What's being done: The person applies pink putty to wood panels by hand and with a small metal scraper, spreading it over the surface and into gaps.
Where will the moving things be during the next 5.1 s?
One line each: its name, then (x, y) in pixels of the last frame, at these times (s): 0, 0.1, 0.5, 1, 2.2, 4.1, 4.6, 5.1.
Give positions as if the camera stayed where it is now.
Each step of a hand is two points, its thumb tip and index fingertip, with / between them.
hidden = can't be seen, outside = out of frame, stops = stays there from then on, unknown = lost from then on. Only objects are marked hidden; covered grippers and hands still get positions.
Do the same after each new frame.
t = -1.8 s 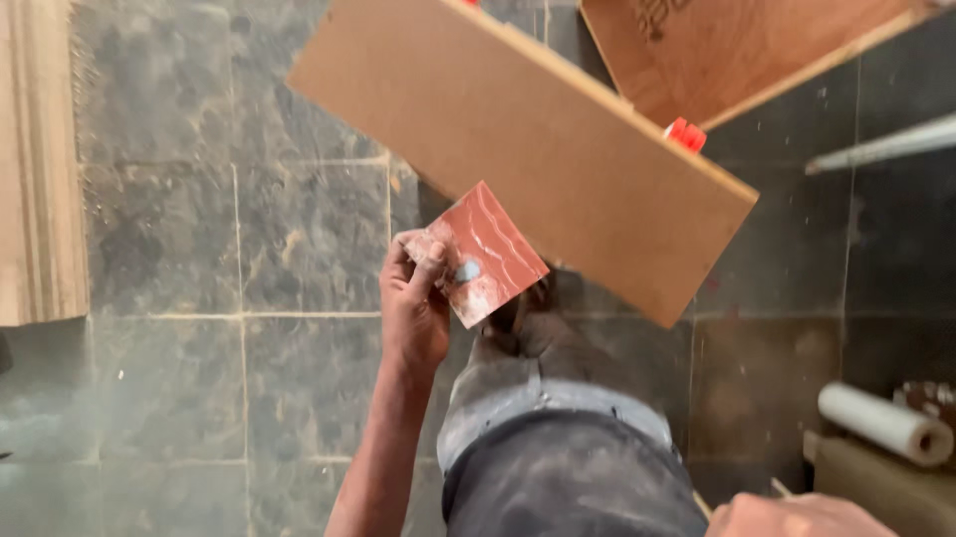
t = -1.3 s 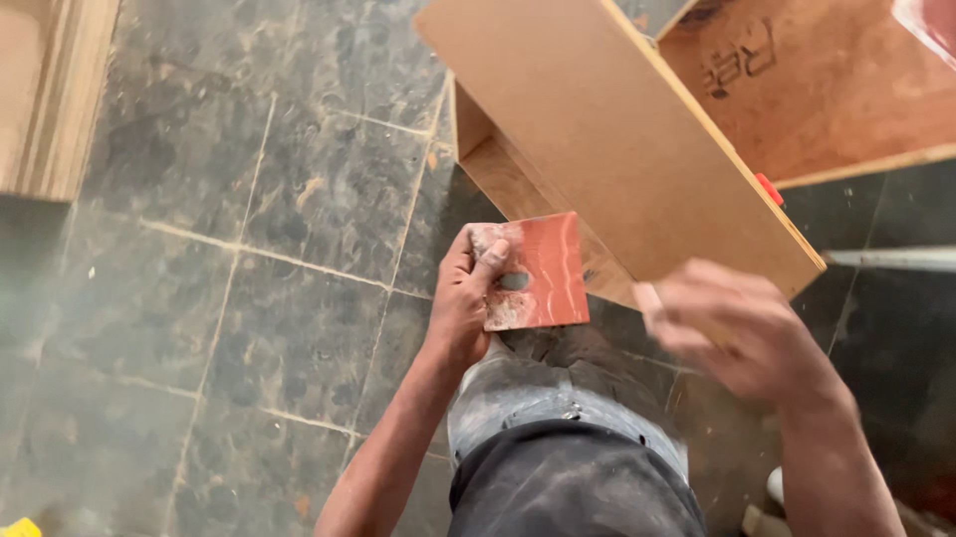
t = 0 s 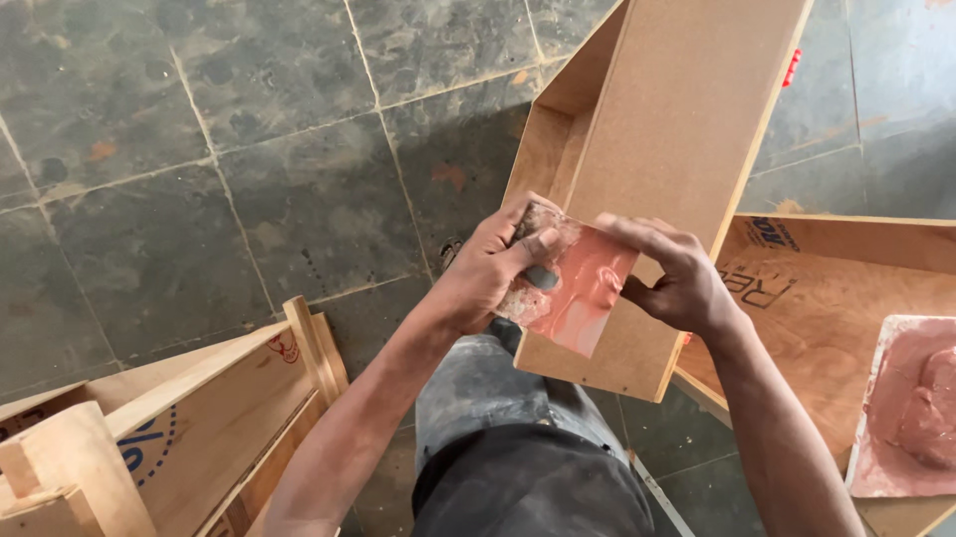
small metal scraper: (565, 277) (549, 278) (533, 283) (521, 249) (486, 219) (449, 107) (464, 123) (473, 137)
left hand: (555, 229)/(560, 227) (546, 231)/(554, 231) (532, 227)/(540, 236) (500, 197)/(507, 201) (465, 167)/(471, 174) (421, 77)/(428, 77) (438, 91)/(443, 89) (450, 105)/(457, 103)
right hand: (615, 284)/(610, 223) (601, 294)/(583, 237) (584, 308)/(547, 239) (525, 317)/(518, 254) (547, 262)/(540, 219) unknown

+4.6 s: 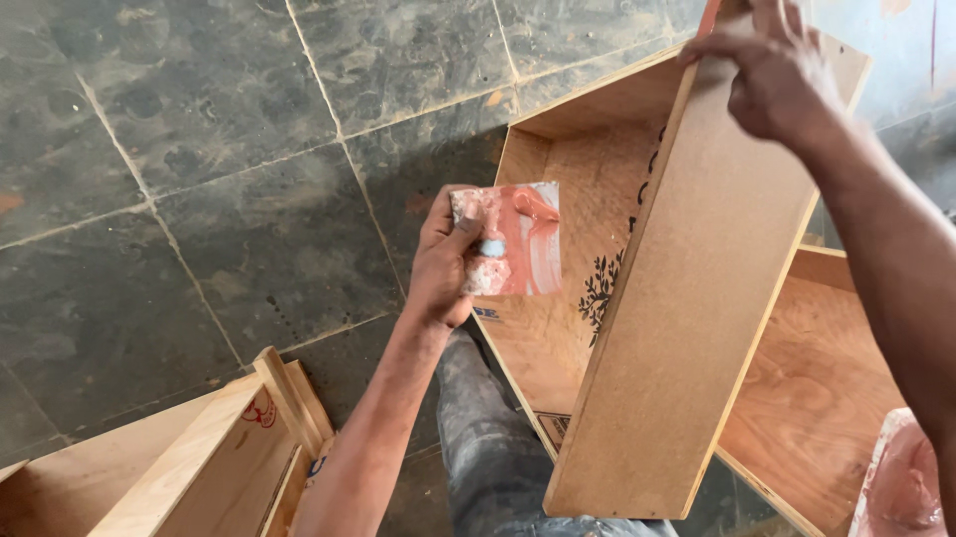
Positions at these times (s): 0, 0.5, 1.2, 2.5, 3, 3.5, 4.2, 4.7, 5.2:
small metal scraper: (508, 240) (518, 254) (526, 266) (533, 287) (560, 285) (559, 273) (548, 310) (551, 330) (480, 290)
left hand: (477, 206)/(481, 201) (491, 218)/(498, 215) (498, 230)/(504, 224) (507, 251)/(510, 243) (536, 244)/(544, 225) (532, 237)/(540, 218) (525, 270)/(531, 265) (522, 286)/(529, 283) (443, 269)/(447, 263)
right hand: (765, 62)/(690, 49) (764, 34)/(715, 5) (789, 67)/(705, 34) (731, 171)/(660, 120) (742, 115)/(699, 64) unknown

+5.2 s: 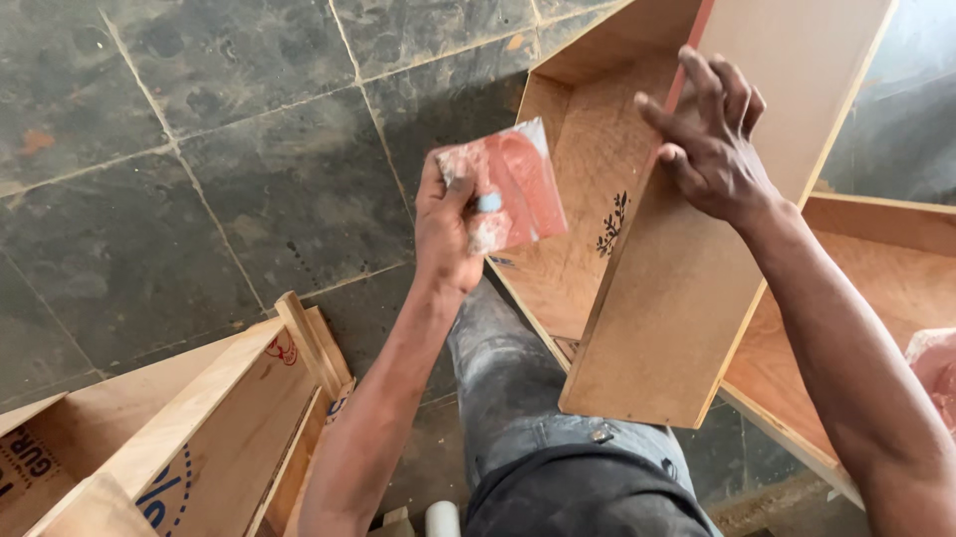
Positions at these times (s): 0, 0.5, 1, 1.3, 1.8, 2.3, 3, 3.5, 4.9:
small metal scraper: (502, 188) (461, 187) (508, 225) (490, 252) (493, 269) (503, 269) (518, 277) (557, 337) (430, 327)
left hand: (466, 166)/(470, 160) (426, 168)/(428, 161) (471, 199)/(478, 200) (459, 226)/(465, 226) (463, 238)/(468, 240) (472, 238)/(479, 240) (491, 245)/(497, 247) (539, 295)/(545, 296) (399, 299)/(405, 298)
right hand: (656, 149)/(641, 107) (682, 121)/(664, 113) (617, 253)/(617, 239) (590, 320)/(588, 286) (631, 289)/(631, 246) (660, 149)/(674, 132) (574, 383)/(580, 344) (593, 378)/(561, 328) (627, 284)/(630, 258)

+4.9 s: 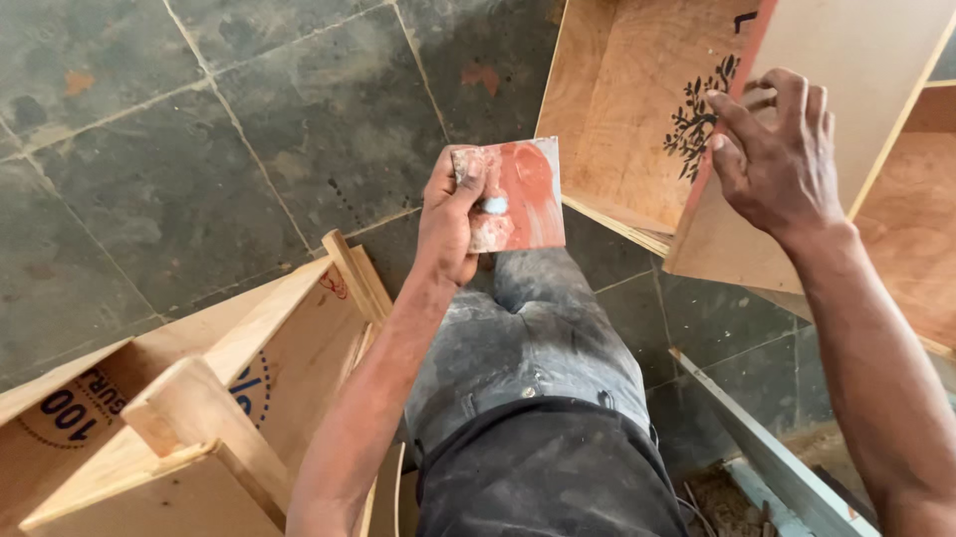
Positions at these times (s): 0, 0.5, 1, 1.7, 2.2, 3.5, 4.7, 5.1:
small metal scraper: (511, 195) (505, 209) (546, 195) (534, 202) (532, 213) (618, 272) outside outside
left hand: (478, 166)/(484, 164) (482, 180)/(485, 165) (530, 149)/(532, 157) (514, 160)/(517, 167) (514, 175)/(519, 178) (629, 220)/(632, 225) outside/(951, 191) (951, 200)/(938, 220)
right hand: (718, 146)/(722, 115) (677, 165)/(708, 127) (654, 211)/(671, 174) (659, 236)/(665, 184) (667, 226)/(671, 193) (588, 304)/(688, 261) outside (917, 266)/outside

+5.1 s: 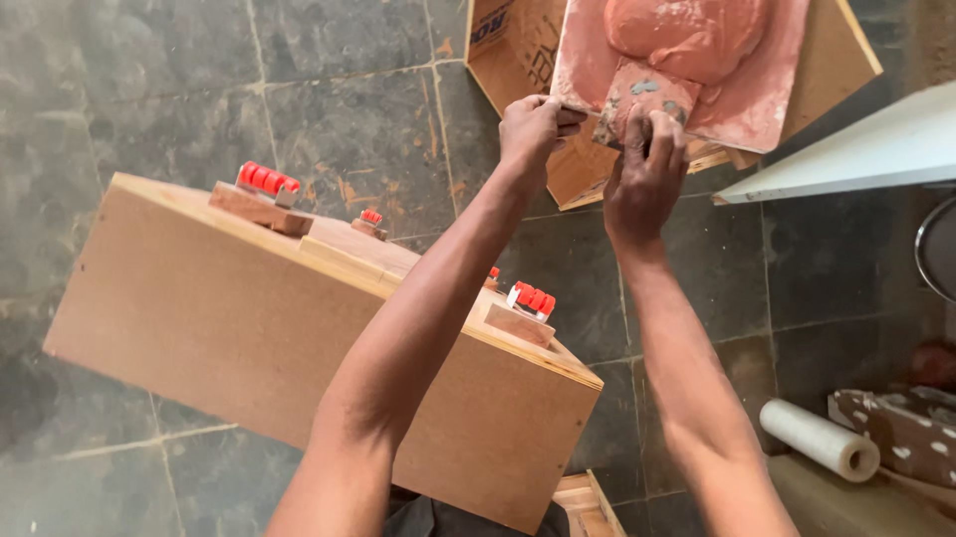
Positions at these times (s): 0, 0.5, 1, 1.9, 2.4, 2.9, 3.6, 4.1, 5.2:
small metal scraper: (647, 104) (652, 135) (706, 115) (730, 152) (574, 435) (630, 450) (610, 99) (647, 122) (565, 447)
left hand: (561, 95)/(581, 102) (578, 98)/(595, 108) (578, 120)/(601, 89) (549, 149)/(555, 124) (490, 342)/(518, 308) (501, 320)/(522, 284) (569, 100)/(561, 53) (566, 95)/(548, 51) (458, 416)/(484, 368)
right hand: (625, 144)/(638, 104) (682, 161)/(658, 140) (701, 122)/(689, 83) (718, 169)/(747, 128) (575, 447)/(573, 422) (626, 469)/(625, 437) (634, 92)/(613, 76) (670, 134)/(649, 118) (576, 477)/(554, 453)

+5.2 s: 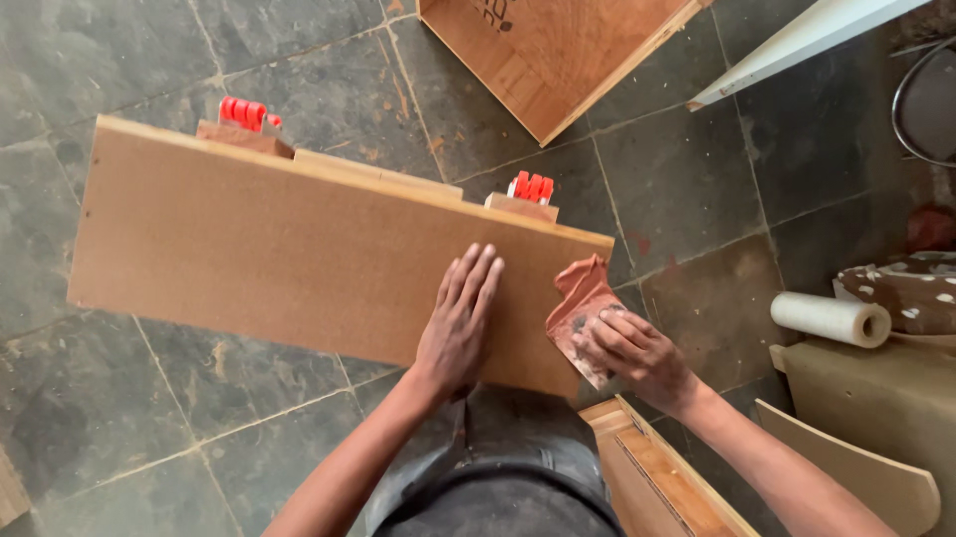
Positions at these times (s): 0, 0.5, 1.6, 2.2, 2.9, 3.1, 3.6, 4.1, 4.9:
small metal scraper: (587, 328) (662, 305) (633, 264) (574, 271) (627, 299) (652, 260) (534, 175) (528, 176) (576, 144)
left hand: (479, 316)/(495, 259) (474, 283)/(480, 235) (437, 265)/(422, 235) (434, 275)/(420, 233) (438, 258)/(419, 227) (438, 253)/(417, 223) (435, 253)/(415, 219) stops
right hand: (603, 354)/(578, 334) (663, 308)/(663, 313) (649, 280)/(639, 268) (574, 295)/(564, 284) (647, 306)/(626, 305) (660, 263)/(657, 256) (538, 162)/(525, 159) (529, 171)/(512, 163) (576, 145)/(563, 138)

